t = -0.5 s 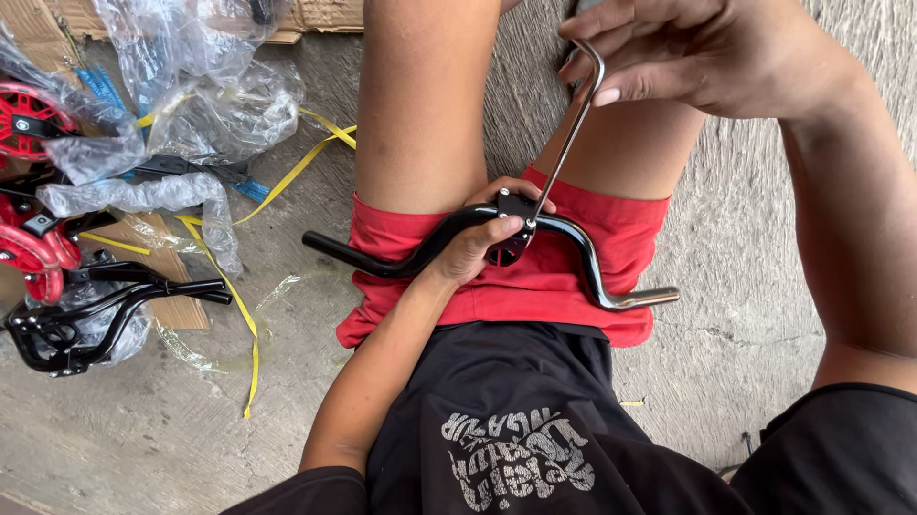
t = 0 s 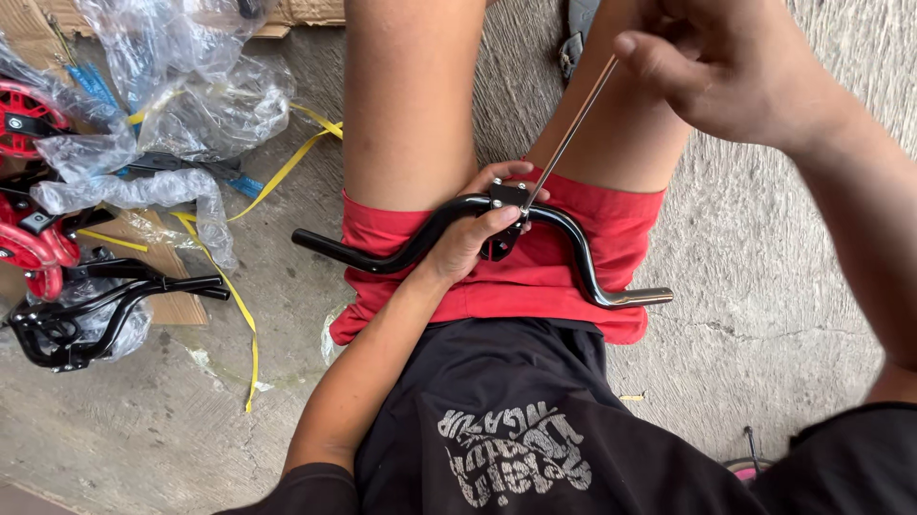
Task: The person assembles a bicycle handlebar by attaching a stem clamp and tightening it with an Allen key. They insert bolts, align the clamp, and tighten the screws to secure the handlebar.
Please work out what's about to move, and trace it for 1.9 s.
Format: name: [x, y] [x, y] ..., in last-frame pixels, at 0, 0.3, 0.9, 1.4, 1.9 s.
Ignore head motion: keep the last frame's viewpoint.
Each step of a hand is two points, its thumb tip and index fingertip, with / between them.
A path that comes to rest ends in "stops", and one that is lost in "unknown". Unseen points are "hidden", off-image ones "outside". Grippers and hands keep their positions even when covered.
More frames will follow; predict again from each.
silver L-shaped Allen key: [575, 126] [582, 134] [588, 148] [547, 133] [541, 150]
black handlebar with stem clamp: [506, 207] [509, 212] [509, 216] [497, 230] [491, 236]
left hand: [513, 210]/[527, 170] [516, 212]/[531, 178] [515, 220]/[533, 188] [502, 228]/[526, 204] [490, 243]/[521, 218]
right hand: [625, 47]/[649, 46] [668, 80]/[620, 71] [611, 70]/[594, 61] [586, 66]/[608, 54] [637, 59]/[565, 61]

